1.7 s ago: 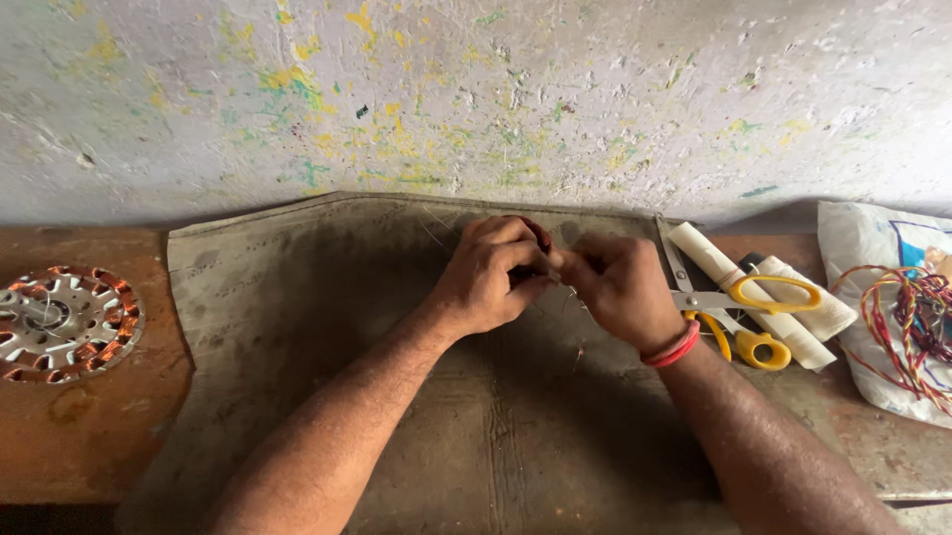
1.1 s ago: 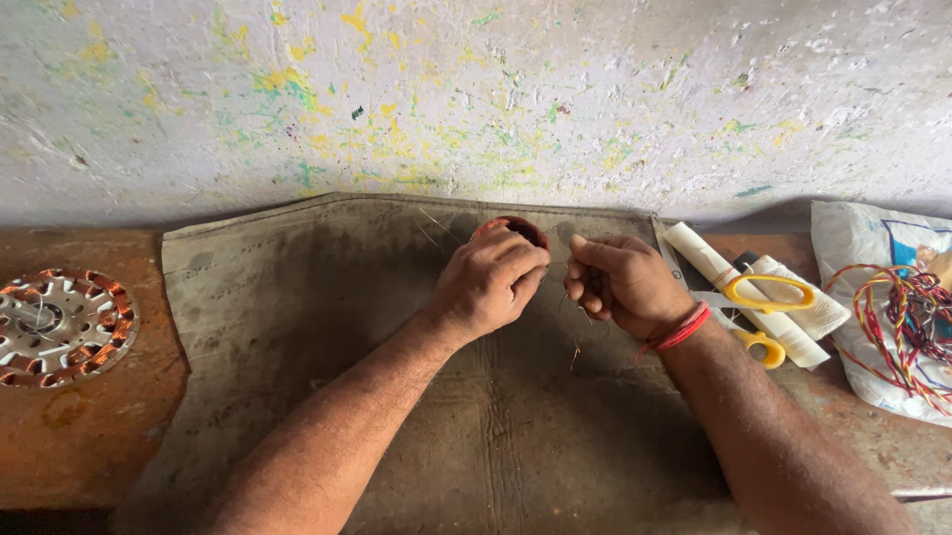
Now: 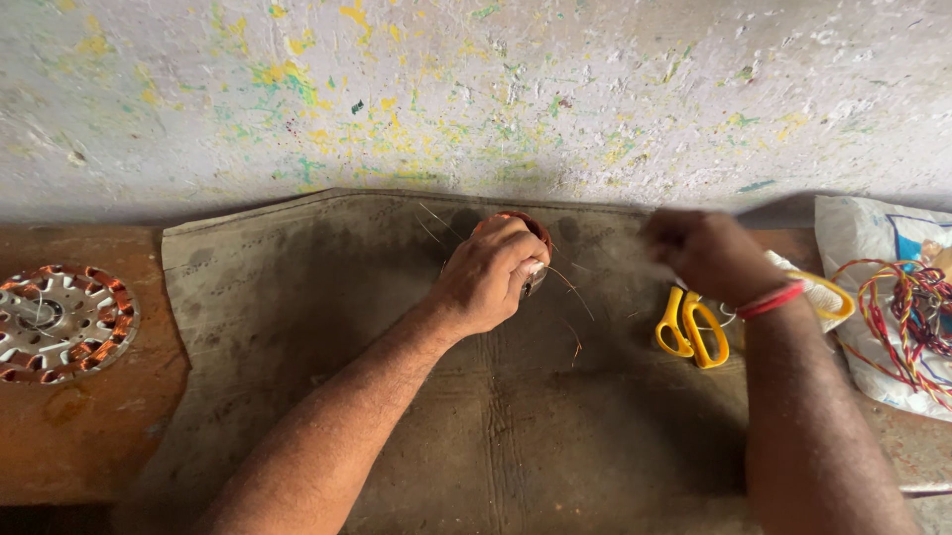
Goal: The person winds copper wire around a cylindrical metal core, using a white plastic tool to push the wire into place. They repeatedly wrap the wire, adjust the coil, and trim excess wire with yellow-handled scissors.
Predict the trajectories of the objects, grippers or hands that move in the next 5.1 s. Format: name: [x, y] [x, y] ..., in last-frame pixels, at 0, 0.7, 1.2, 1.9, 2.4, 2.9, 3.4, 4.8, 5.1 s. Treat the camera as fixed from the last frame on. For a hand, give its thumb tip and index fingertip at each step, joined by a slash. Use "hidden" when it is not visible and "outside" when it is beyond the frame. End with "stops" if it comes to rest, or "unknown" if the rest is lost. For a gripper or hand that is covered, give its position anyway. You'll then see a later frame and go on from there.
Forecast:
large yellow-handled scissors: [739, 275] [663, 251] [660, 252] [692, 248] [658, 255] [709, 274] [654, 264] [654, 265] [672, 263]
right hand: [652, 246]/[642, 236] [564, 281]/[572, 262] [553, 281]/[570, 266] [585, 256]/[611, 244] [554, 279]/[578, 269] [606, 281]/[639, 267] [551, 279]/[577, 271] [556, 274]/[578, 269] [565, 288]/[588, 274]

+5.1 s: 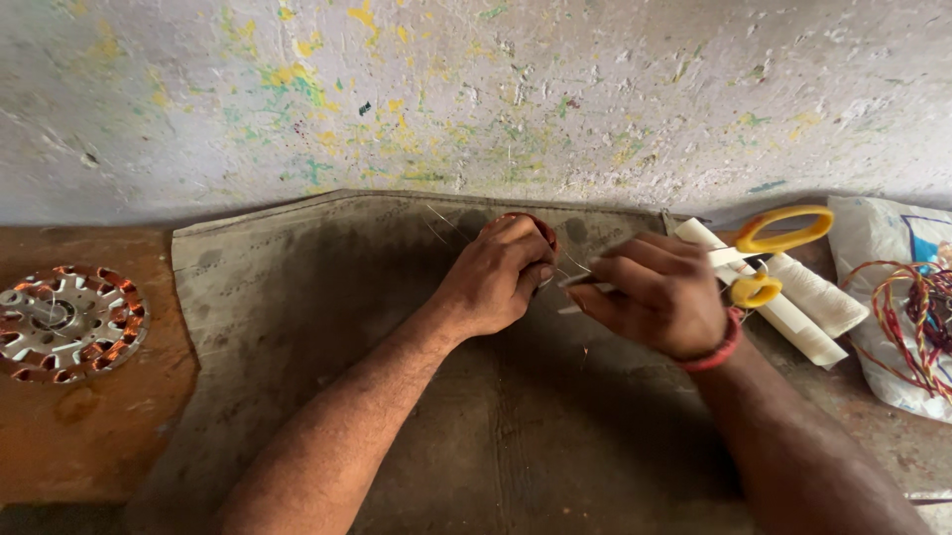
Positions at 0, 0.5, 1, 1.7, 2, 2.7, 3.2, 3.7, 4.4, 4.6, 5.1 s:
large yellow-handled scissors: [684, 267] [682, 272] [669, 270] [703, 261] [667, 272] [694, 279] [666, 282] [680, 280] [667, 280] stops
right hand: [574, 291]/[598, 278] [579, 273]/[602, 264] [564, 286]/[583, 276] [603, 264]/[628, 255] [568, 284]/[590, 275] [597, 307]/[629, 299] [565, 287]/[586, 275] [571, 302]/[593, 286] [566, 288]/[587, 279] [564, 287]/[586, 284] [562, 289]/[593, 286]

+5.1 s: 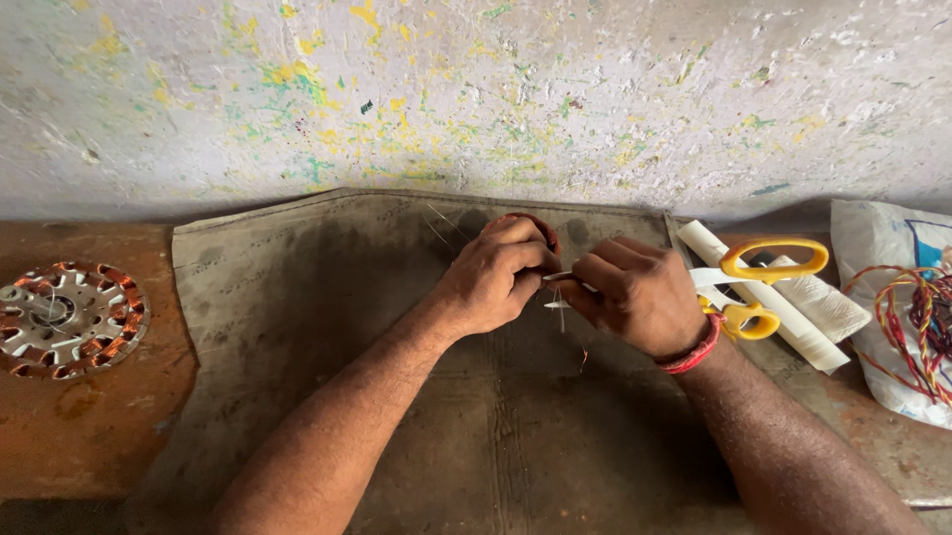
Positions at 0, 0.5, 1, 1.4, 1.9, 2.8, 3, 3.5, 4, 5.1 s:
large yellow-handled scissors: [669, 282] [689, 285] [682, 279] [672, 276] [744, 280] [705, 300] [703, 300] [713, 303] [713, 303] [718, 293]
left hand: [543, 274]/[552, 271] [547, 276]/[548, 268] [546, 277]/[550, 271] [549, 279]/[552, 275] [554, 281]/[551, 274] [516, 285]/[521, 255] [495, 315]/[514, 254] [517, 307]/[506, 269] [531, 289]/[517, 257] [529, 287]/[511, 257]
right hand: [562, 289]/[594, 286] [578, 308]/[602, 295] [576, 291]/[597, 279] [565, 296]/[590, 288] [633, 263]/[669, 258] [611, 282]/[630, 271] [606, 278]/[625, 259] [614, 263]/[621, 248] [565, 309]/[573, 288] [648, 282]/[652, 271]

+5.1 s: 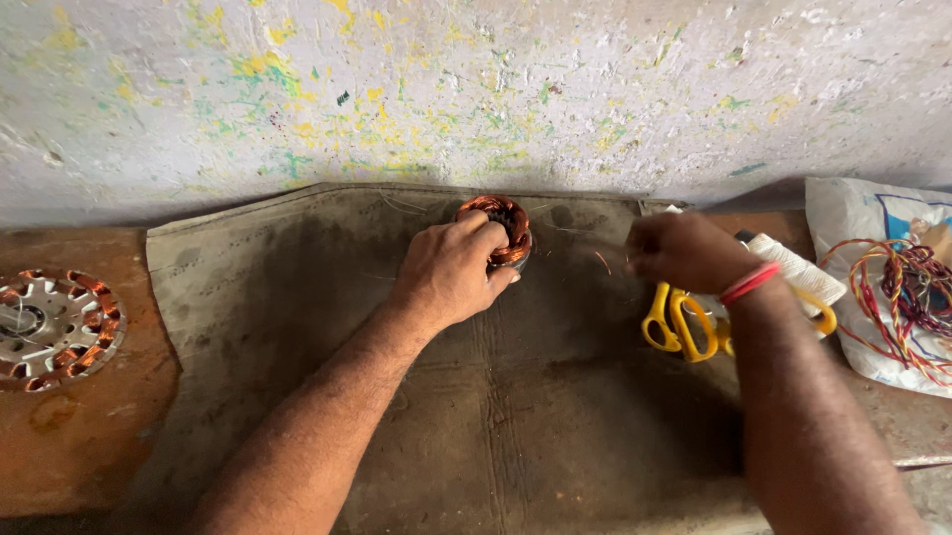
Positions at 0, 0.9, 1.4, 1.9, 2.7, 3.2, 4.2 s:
large yellow-handled scissors: [699, 275] [611, 287] stops
smaller yellow-handled scissors: [663, 266] [664, 263] [698, 208] hidden hidden hidden hidden
left hand: [514, 277]/[495, 247] [513, 275]/[497, 249] [503, 243]/[496, 227] [511, 263]/[501, 242] [513, 280]/[491, 251] [510, 287]/[490, 254] [518, 278]/[506, 259]
right hand: [631, 267]/[634, 256] [651, 265]/[669, 242] [695, 190]/[705, 157] [683, 376]/[688, 357] [577, 412]/[566, 384] [558, 262]/[551, 248] [561, 281]/[553, 277]

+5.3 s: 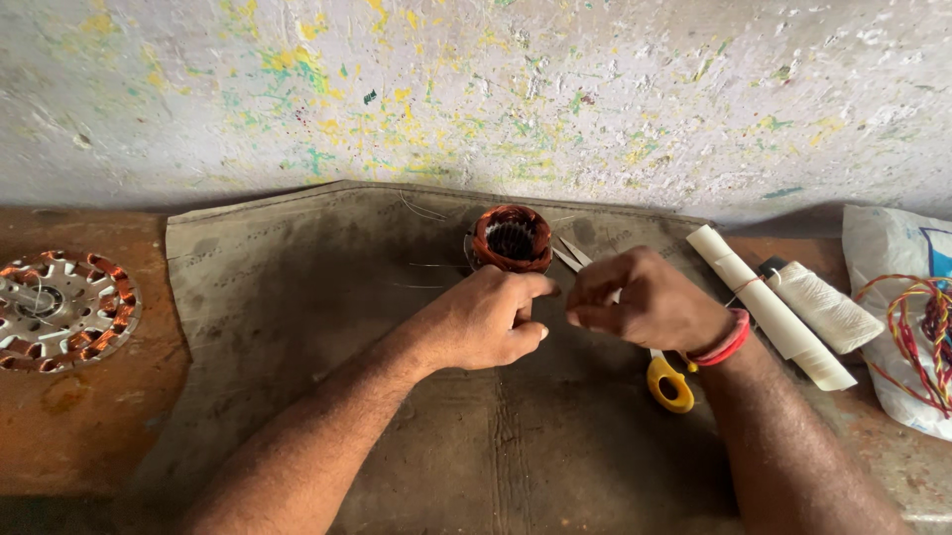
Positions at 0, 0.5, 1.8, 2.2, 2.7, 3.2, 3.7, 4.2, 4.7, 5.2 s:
left hand: [536, 329]/[551, 290] [540, 334]/[553, 291] [537, 346]/[538, 338] [540, 338]/[540, 328] [532, 336]/[566, 294] [551, 297]/[558, 290] [561, 290]/[567, 291] [528, 278]/[545, 255] [538, 281]/[539, 274] [540, 271]/[538, 268]
right hand: [577, 314]/[571, 311] [578, 305]/[576, 305] [583, 288]/[582, 272] [570, 319]/[567, 311] [581, 308]/[580, 300] [589, 315]/[583, 304] [592, 282]/[588, 262] [568, 286]/[564, 277] [565, 293]/[569, 290] [591, 270]/[586, 272]

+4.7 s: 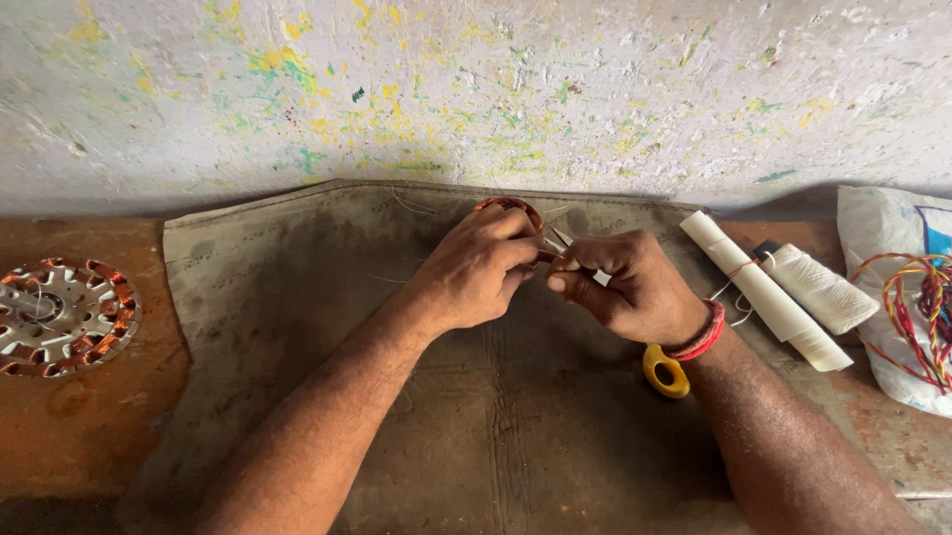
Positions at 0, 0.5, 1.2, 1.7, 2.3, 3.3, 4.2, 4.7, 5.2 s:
large yellow-handled scissors: [623, 291] [623, 291] [622, 288] [667, 276] [699, 226] [680, 246] [663, 267] [665, 264] [758, 236]
right hand: [556, 284]/[559, 281] [582, 261]/[576, 263] [581, 279]/[597, 261] [628, 244]/[633, 235] [714, 187]/[701, 169] [654, 202]/[660, 206] [554, 276]/[575, 260] [550, 273]/[569, 265] [655, 208]/[668, 206]

